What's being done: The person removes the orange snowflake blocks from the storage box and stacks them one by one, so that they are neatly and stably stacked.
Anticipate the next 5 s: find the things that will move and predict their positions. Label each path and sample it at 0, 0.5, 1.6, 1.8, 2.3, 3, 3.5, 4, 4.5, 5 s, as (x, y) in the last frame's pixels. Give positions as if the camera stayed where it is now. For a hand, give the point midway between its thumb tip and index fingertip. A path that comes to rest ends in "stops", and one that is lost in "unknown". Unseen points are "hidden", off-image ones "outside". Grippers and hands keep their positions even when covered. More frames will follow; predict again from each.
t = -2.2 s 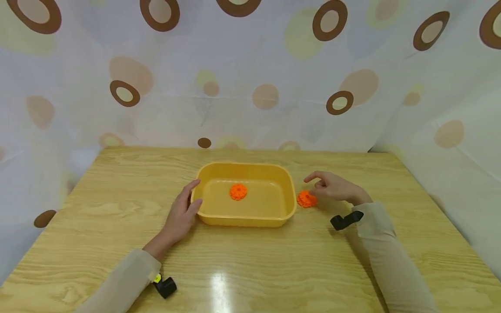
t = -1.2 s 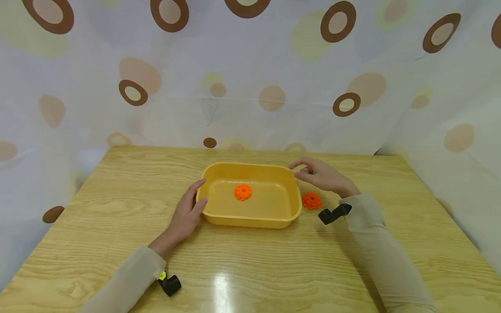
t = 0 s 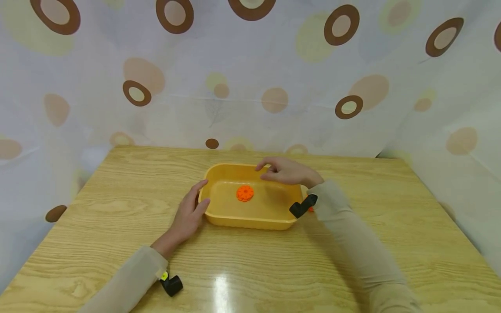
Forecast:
right hand: (264, 173) (257, 177) (252, 190) (252, 190) (252, 192) (253, 191) (252, 190) (253, 187) stops

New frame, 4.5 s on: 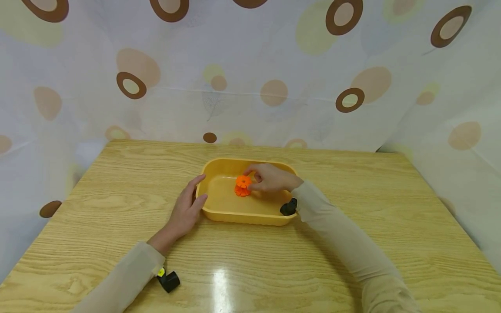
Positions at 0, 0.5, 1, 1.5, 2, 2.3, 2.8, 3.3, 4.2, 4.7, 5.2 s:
orange snowflake block: (244, 182) (245, 181) (246, 172) (250, 163) (261, 160) (271, 165) (288, 170) (299, 177) (317, 182) (314, 189) (315, 193)
right hand: (251, 182) (253, 181) (254, 174) (257, 166) (269, 163) (278, 167) (293, 172) (305, 179) (321, 185) (319, 191) (320, 194)

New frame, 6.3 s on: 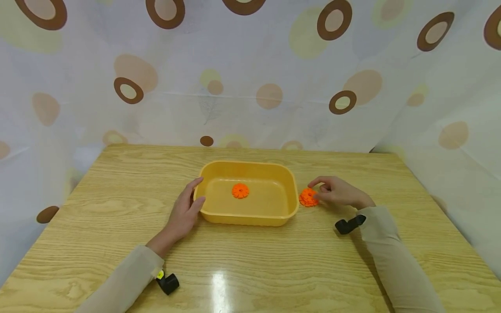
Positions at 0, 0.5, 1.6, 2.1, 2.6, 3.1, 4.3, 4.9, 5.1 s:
right hand: (314, 191) (312, 183) (294, 169) (287, 167) (276, 167) (267, 167) (249, 179) (247, 187) (246, 188)

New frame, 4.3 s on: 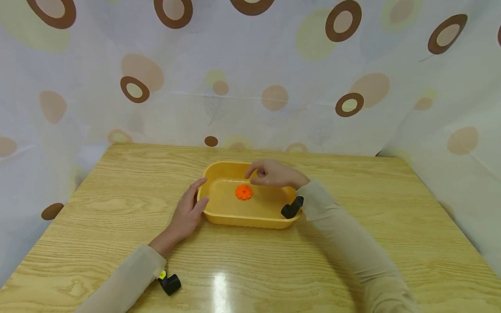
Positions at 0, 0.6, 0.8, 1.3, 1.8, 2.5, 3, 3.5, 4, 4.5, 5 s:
orange snowflake block: (243, 192) (243, 192) (243, 192) (244, 192) (244, 192) (245, 190) (246, 185) (248, 179) (251, 171) (258, 166) (269, 170)
right hand: (254, 180) (251, 188) (250, 190) (251, 192) (251, 192) (251, 190) (252, 185) (253, 180) (256, 172) (263, 168) (273, 171)

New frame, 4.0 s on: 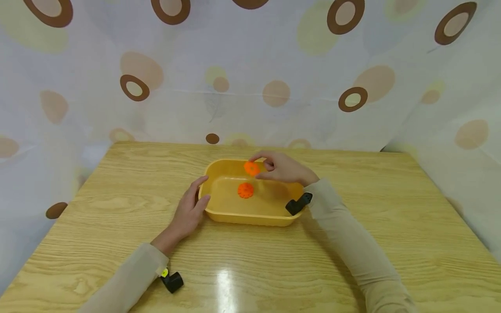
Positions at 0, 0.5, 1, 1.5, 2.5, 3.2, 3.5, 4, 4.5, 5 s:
orange snowflake block: (252, 169) (259, 164) (270, 167) (279, 170) (302, 177) (312, 182) (315, 188) (318, 193) stops
right hand: (257, 170) (264, 166) (274, 169) (283, 171) (306, 178) (315, 183) (318, 188) (321, 193) (322, 193) (319, 188)

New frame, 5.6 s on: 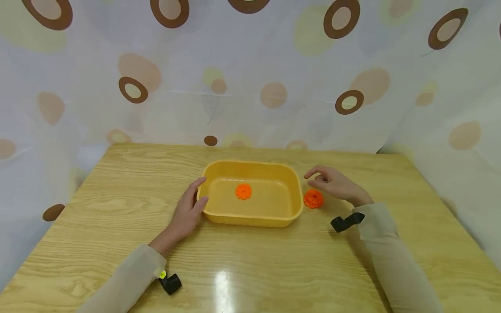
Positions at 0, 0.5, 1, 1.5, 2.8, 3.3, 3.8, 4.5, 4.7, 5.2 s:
right hand: (310, 180) (300, 175) (289, 170) (278, 170) (256, 173) (251, 184) (252, 188) stops

